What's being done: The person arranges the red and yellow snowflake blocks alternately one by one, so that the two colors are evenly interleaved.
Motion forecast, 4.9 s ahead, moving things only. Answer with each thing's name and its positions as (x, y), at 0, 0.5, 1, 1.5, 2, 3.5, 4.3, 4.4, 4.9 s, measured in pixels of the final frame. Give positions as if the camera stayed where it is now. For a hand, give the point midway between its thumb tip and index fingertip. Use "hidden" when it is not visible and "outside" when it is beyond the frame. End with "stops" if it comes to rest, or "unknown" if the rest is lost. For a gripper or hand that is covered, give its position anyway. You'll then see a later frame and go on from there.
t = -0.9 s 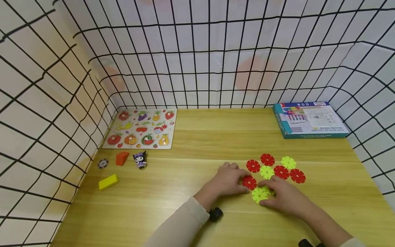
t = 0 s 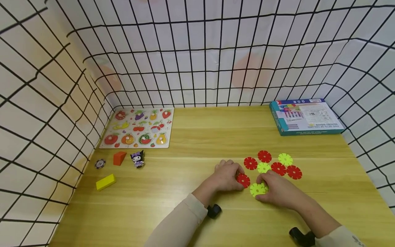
red snowflake block: (243, 181) (242, 178) (241, 181) (240, 181) (224, 173) (166, 160) stops
yellow snowflake block: (257, 190) (257, 191) (257, 190) (258, 187) (249, 177) (179, 163) (174, 159) stops
left hand: (246, 181) (247, 179) (245, 182) (244, 182) (229, 171) (171, 158) (169, 157) (169, 157) (176, 155)
right hand: (258, 192) (258, 192) (257, 191) (253, 187) (245, 176) (180, 160) (178, 158) stops

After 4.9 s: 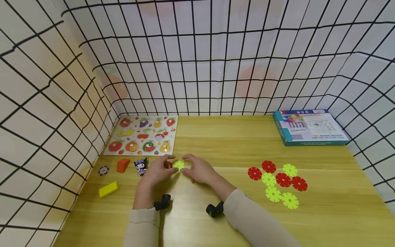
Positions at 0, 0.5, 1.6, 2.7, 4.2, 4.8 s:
red snowflake block: (255, 174) (255, 174) (255, 172) (228, 173) (191, 166) (191, 167)
left hand: (180, 163) (186, 167) stops
right hand: (184, 164) (210, 169) (256, 172) (230, 171) (194, 164) (196, 165)

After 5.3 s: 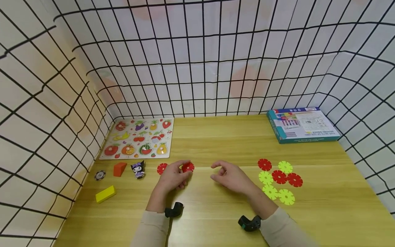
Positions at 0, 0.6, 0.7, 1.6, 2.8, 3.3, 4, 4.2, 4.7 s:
yellow snowflake block: (265, 178) (265, 178) (265, 178) (265, 177) (237, 176) (211, 166) (203, 167) stops
right hand: (214, 172) (259, 172) (263, 171) (264, 177) (240, 174) (215, 163) (207, 164) stops

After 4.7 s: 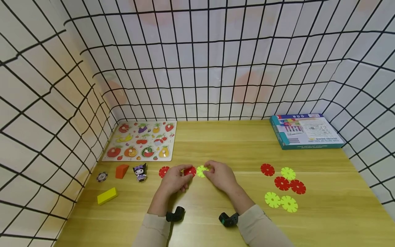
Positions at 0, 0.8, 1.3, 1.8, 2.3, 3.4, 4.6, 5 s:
red snowflake block: (267, 169) (267, 169) (267, 169) (268, 169) (268, 168) (245, 164) (215, 172) (215, 172)
left hand: (196, 170) (205, 170) stops
right hand: (206, 169) (232, 161) (262, 159) (268, 168) (269, 168) (249, 161) (221, 170) (221, 169)

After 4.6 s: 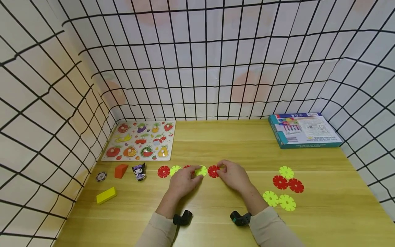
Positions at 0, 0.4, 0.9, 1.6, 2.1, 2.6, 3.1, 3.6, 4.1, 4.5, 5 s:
yellow snowflake block: (270, 198) (270, 198) (270, 198) (270, 198) (270, 197) (265, 197) (244, 184) (226, 167) (226, 170) stops
left hand: (205, 171) (205, 172) (216, 172) stops
right hand: (219, 169) (220, 168) (237, 166) (270, 195) (271, 197) (266, 194) (246, 179) (229, 164) (229, 166) stops

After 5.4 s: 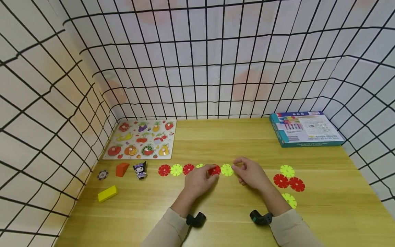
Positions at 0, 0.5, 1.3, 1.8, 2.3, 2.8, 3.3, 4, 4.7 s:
red snowflake block: (281, 180) (281, 180) (281, 180) (281, 181) (280, 182) (274, 183) (256, 177) (241, 171) (241, 170)
left hand: (220, 170) (233, 170) stops
right hand: (235, 165) (271, 173) (281, 179) (280, 181) (280, 182) (276, 179) (260, 174) (244, 165) (246, 167)

